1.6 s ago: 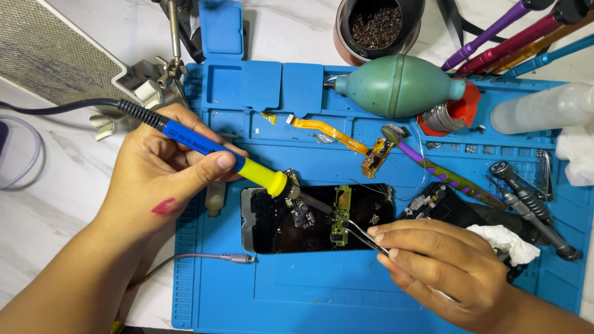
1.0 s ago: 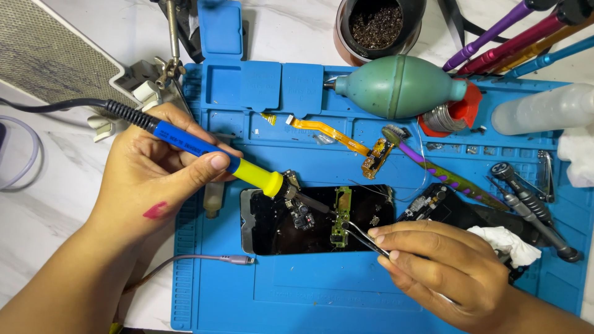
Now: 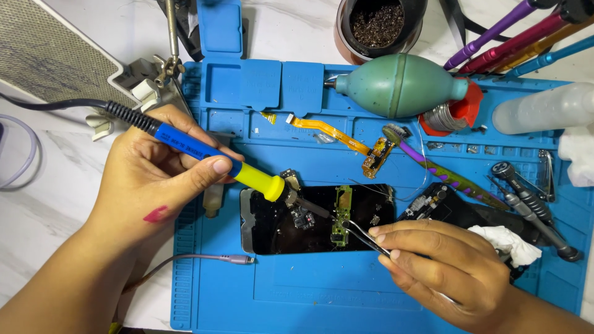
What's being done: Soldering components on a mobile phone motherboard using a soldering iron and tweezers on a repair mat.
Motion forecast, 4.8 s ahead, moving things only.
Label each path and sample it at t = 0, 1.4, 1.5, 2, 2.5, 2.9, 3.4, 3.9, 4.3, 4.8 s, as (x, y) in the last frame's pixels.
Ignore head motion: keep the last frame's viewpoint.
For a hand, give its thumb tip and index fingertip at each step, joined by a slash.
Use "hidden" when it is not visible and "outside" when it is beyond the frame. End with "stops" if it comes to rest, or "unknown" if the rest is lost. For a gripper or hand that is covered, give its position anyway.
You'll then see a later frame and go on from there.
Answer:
left hand: (227, 166)/(206, 155) (227, 155)/(208, 147) (226, 154)/(207, 147) (226, 155)/(208, 145) (228, 154)/(209, 146) (229, 156)/(211, 149) (226, 153)/(208, 145) (226, 155)/(210, 147) (230, 160)/(214, 152) (228, 155)/(209, 144)

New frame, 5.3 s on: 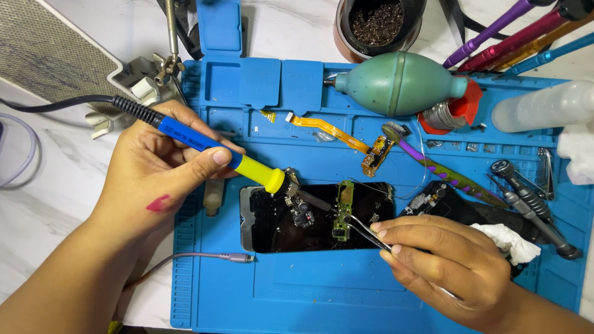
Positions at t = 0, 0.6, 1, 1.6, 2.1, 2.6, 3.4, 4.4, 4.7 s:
left hand: (228, 155)/(209, 147) (227, 154)/(208, 146) (227, 149)/(209, 142) (228, 155)/(210, 145) (228, 158)/(212, 147) (225, 151)/(208, 143) (225, 153)/(208, 142) (219, 156)/(201, 144) (219, 151)/(199, 137)

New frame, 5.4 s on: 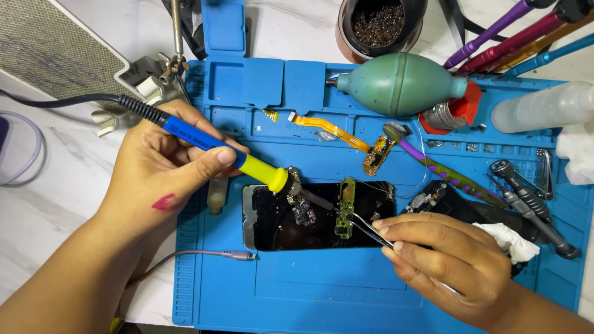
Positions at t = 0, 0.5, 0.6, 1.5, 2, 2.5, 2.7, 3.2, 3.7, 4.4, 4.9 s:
blue and yellow soldering iron: (233, 156) (229, 150) (231, 150) (231, 156) (229, 158) (230, 158) (230, 157) (235, 160) (242, 166) stops
metal tweezers: (394, 248) (394, 247) (395, 248) (427, 241) (417, 227) (414, 238) (421, 242) (422, 253) stops
small green circuit board: (345, 209) (346, 209) (347, 209) (360, 213) (358, 213) stops
left hand: (231, 155)/(212, 144) (228, 149)/(212, 142) (229, 151)/(212, 140) (230, 154)/(212, 143) (230, 156)/(208, 144) (230, 155)/(212, 143) (232, 155)/(210, 143) (236, 159)/(219, 145) (245, 169)/(228, 155) stops
right hand: (388, 254)/(395, 248) (387, 256)/(396, 247) (388, 257)/(396, 250) (408, 237)/(419, 233) (400, 230)/(413, 230) (396, 237)/(406, 235) (406, 244)/(414, 239) (403, 249)/(411, 245) (400, 250)/(411, 248) stops

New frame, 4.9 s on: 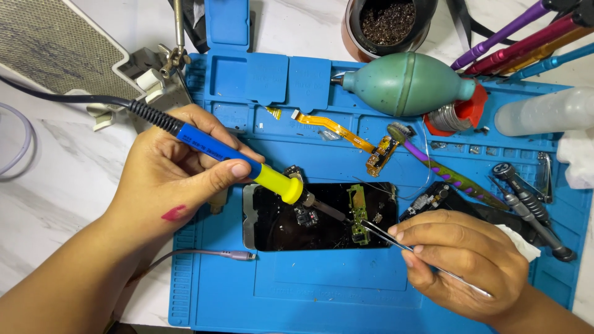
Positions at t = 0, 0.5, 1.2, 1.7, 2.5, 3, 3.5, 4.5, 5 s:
left hand: (248, 166)/(227, 152) (247, 163)/(226, 152) (248, 165)/(227, 150) (253, 171)/(235, 156) stops

